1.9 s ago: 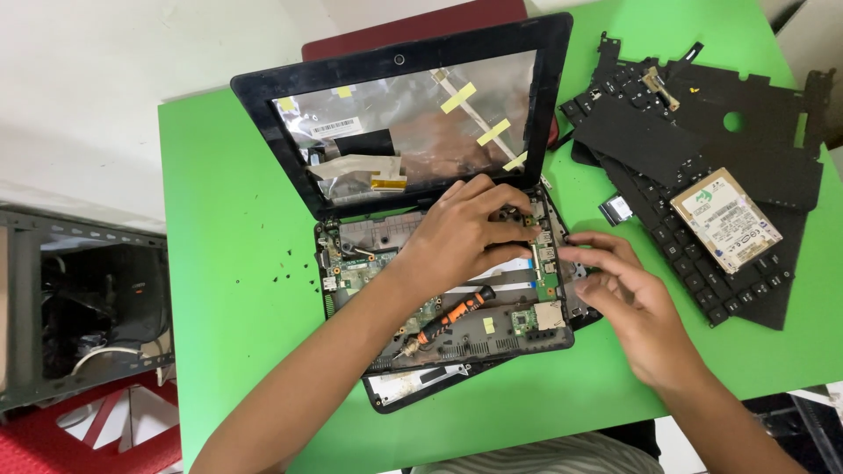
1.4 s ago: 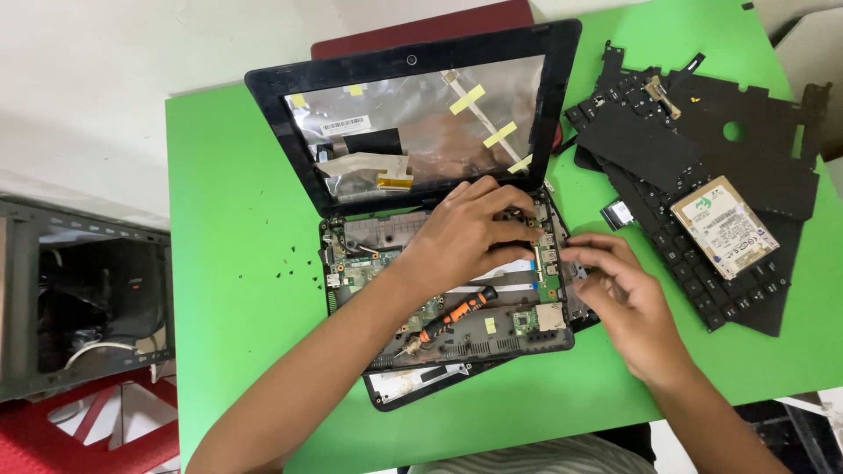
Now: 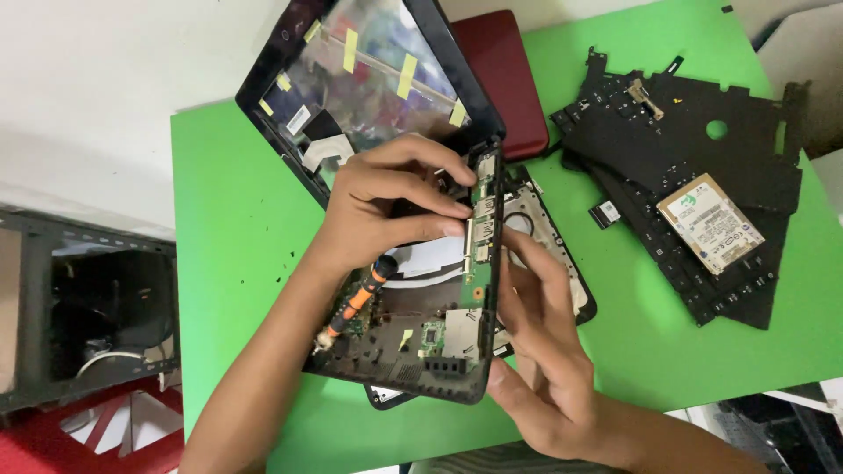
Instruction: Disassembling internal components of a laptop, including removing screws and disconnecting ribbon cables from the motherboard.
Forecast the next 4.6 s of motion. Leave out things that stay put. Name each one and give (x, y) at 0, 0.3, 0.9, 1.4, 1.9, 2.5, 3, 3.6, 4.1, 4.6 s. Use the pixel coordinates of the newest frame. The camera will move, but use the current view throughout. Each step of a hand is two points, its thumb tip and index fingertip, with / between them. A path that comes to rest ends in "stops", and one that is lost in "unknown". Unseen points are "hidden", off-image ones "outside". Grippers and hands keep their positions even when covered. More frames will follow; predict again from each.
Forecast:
open black laptop: (402, 204) (400, 203) (398, 204) (405, 201) (431, 220) stops
green USB port circuit board: (479, 261) (475, 256) (474, 258) (489, 254) (534, 274) (534, 269) (535, 267) (537, 267) (537, 268) (546, 269)
left hand: (464, 226)/(466, 212) (458, 226)/(459, 208) (459, 224)/(460, 207) (475, 218)/(471, 195) (522, 265)/(517, 225) (502, 250)/(510, 213) (511, 220)/(514, 206) (505, 206)/(501, 189) stops
right hand: (501, 363)/(483, 262) (490, 356)/(470, 271) (476, 351)/(471, 268) (483, 348)/(492, 275) (557, 299)/(546, 289) (522, 270)/(560, 212) (522, 261)/(542, 229) (509, 271)/(534, 229) (534, 261)/(538, 240) (545, 260)/(543, 240)

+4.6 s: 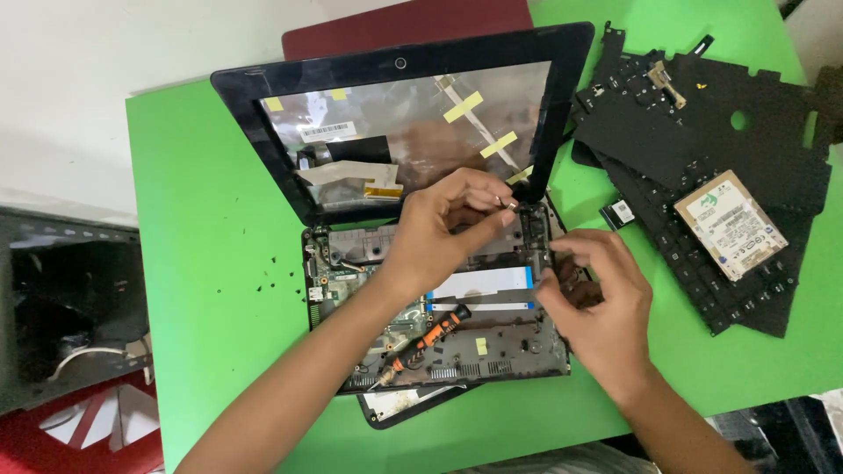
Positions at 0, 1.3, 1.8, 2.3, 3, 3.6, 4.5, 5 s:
orange and black screwdriver: (427, 341) (427, 341) (427, 341) (427, 341) (427, 341) (427, 341) (427, 341) (424, 370)
green USB port circuit board: (556, 279) (536, 279) (536, 279) (537, 276) (544, 285) (548, 287) (535, 319) (535, 319)
left hand: (511, 216)/(508, 191) (508, 217)/(507, 194) (508, 218)/(507, 199) (508, 217)/(507, 193) (508, 217)/(507, 196) (506, 216)/(508, 200) (505, 213)/(513, 194) (473, 190)/(489, 185)
right hand: (555, 270)/(554, 249) (525, 289)/(532, 246) (537, 279)/(534, 244) (530, 280)/(535, 235) (542, 278)/(546, 233) (552, 283)/(555, 252) (553, 255)/(538, 248) (457, 362)/(443, 345)

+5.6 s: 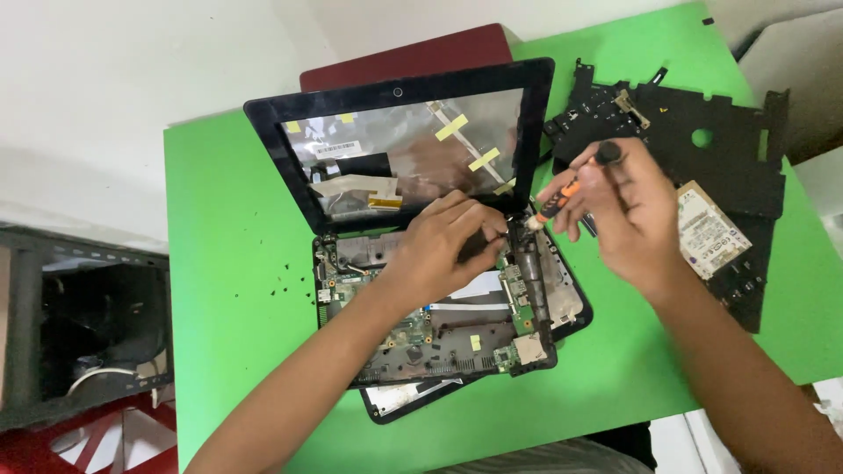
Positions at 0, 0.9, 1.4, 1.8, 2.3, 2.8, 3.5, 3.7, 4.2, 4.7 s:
orange and black screwdriver: (566, 194) (563, 213) (554, 219) (547, 234) (539, 212) (532, 209) (527, 214) (535, 217) (529, 220) (528, 215)
left hand: (501, 240)/(503, 230) (496, 226)/(508, 238) (488, 225)/(503, 234) (486, 229)/(498, 233) (487, 229)/(499, 233) (497, 232)/(513, 219) (515, 236)/(519, 221) (520, 240)/(525, 223) stops
right hand: (585, 176)/(574, 172) (577, 203)/(574, 198) (560, 208)/(560, 204) (550, 230)/(546, 223) (533, 207)/(540, 202) (539, 200)/(517, 194) (515, 216)/(509, 182) (524, 210)/(526, 178) (524, 211)/(520, 193) (535, 206)/(538, 164)

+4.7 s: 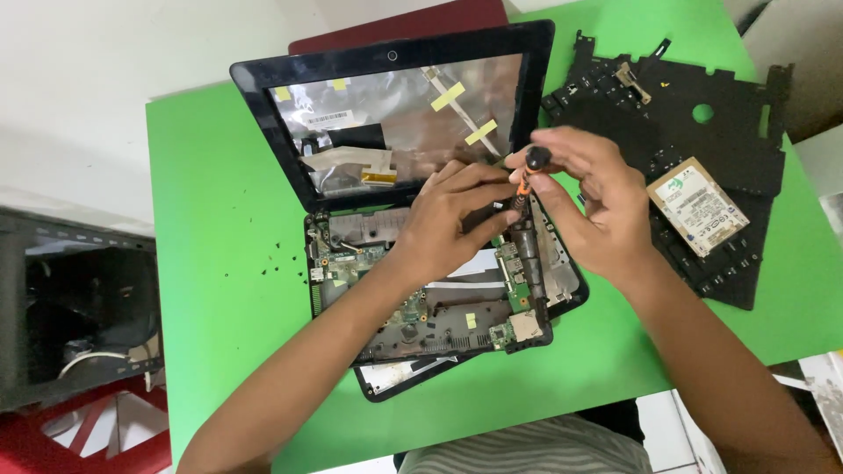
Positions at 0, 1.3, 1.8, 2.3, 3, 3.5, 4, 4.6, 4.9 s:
orange and black screwdriver: (526, 187) (531, 186) (535, 184) (533, 192) (535, 181) (540, 182) (561, 171) (584, 158) (618, 225)
left hand: (519, 214)/(519, 193) (520, 212)/(519, 192) (515, 211)/(524, 194) (518, 213)/(522, 190) (513, 213)/(518, 199) (508, 201)/(520, 192) (508, 220)/(518, 196) (519, 218)/(520, 213) (505, 197)/(510, 195)
right hand: (533, 176)/(538, 131) (544, 171)/(541, 138) (541, 184)/(557, 156) (526, 196)/(524, 167) (543, 172)/(553, 147) (544, 172)/(557, 144) (585, 154)/(588, 118) (615, 131)/(630, 100) (604, 184)/(598, 157)

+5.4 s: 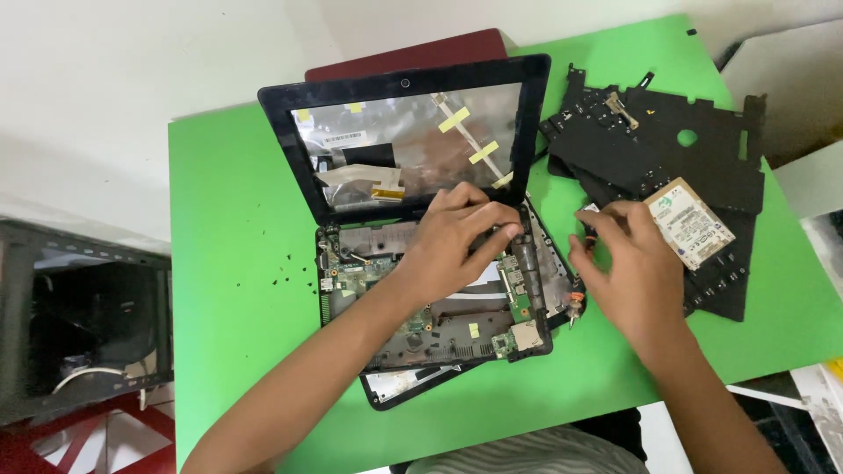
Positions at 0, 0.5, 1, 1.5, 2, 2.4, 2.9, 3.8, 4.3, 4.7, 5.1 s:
orange and black screwdriver: (582, 274) (589, 250) stops
green USB port circuit board: (515, 284) (521, 283) (529, 269) (524, 267) (525, 270) stops
right hand: (572, 240)/(584, 217) (509, 288)/(514, 254) (521, 277)/(523, 253) (511, 264)/(520, 248) (510, 273)/(516, 254) (515, 272)/(514, 248) (523, 284)/(514, 253) (511, 272)/(535, 230) (512, 270)/(530, 230) (511, 269)/(525, 243) (518, 265)/(519, 248)

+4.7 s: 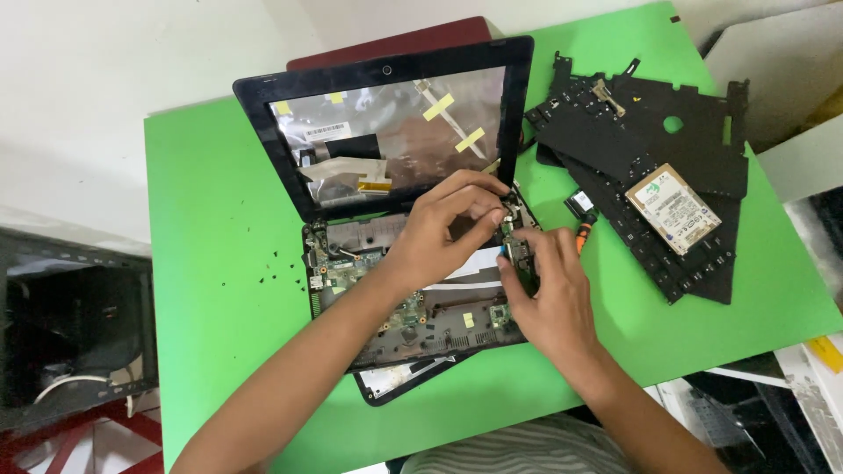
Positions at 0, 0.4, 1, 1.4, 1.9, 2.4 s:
left hand: (504, 210)/(506, 212) (499, 205)/(508, 207) (513, 232)/(523, 223) (510, 231)/(525, 227) (513, 224)/(525, 219) (491, 217)/(497, 195)
right hand: (503, 259)/(517, 233) (510, 256)/(511, 239) (524, 244)/(519, 238) (525, 244)/(517, 230) (524, 232)/(523, 227) (510, 226)/(508, 222)

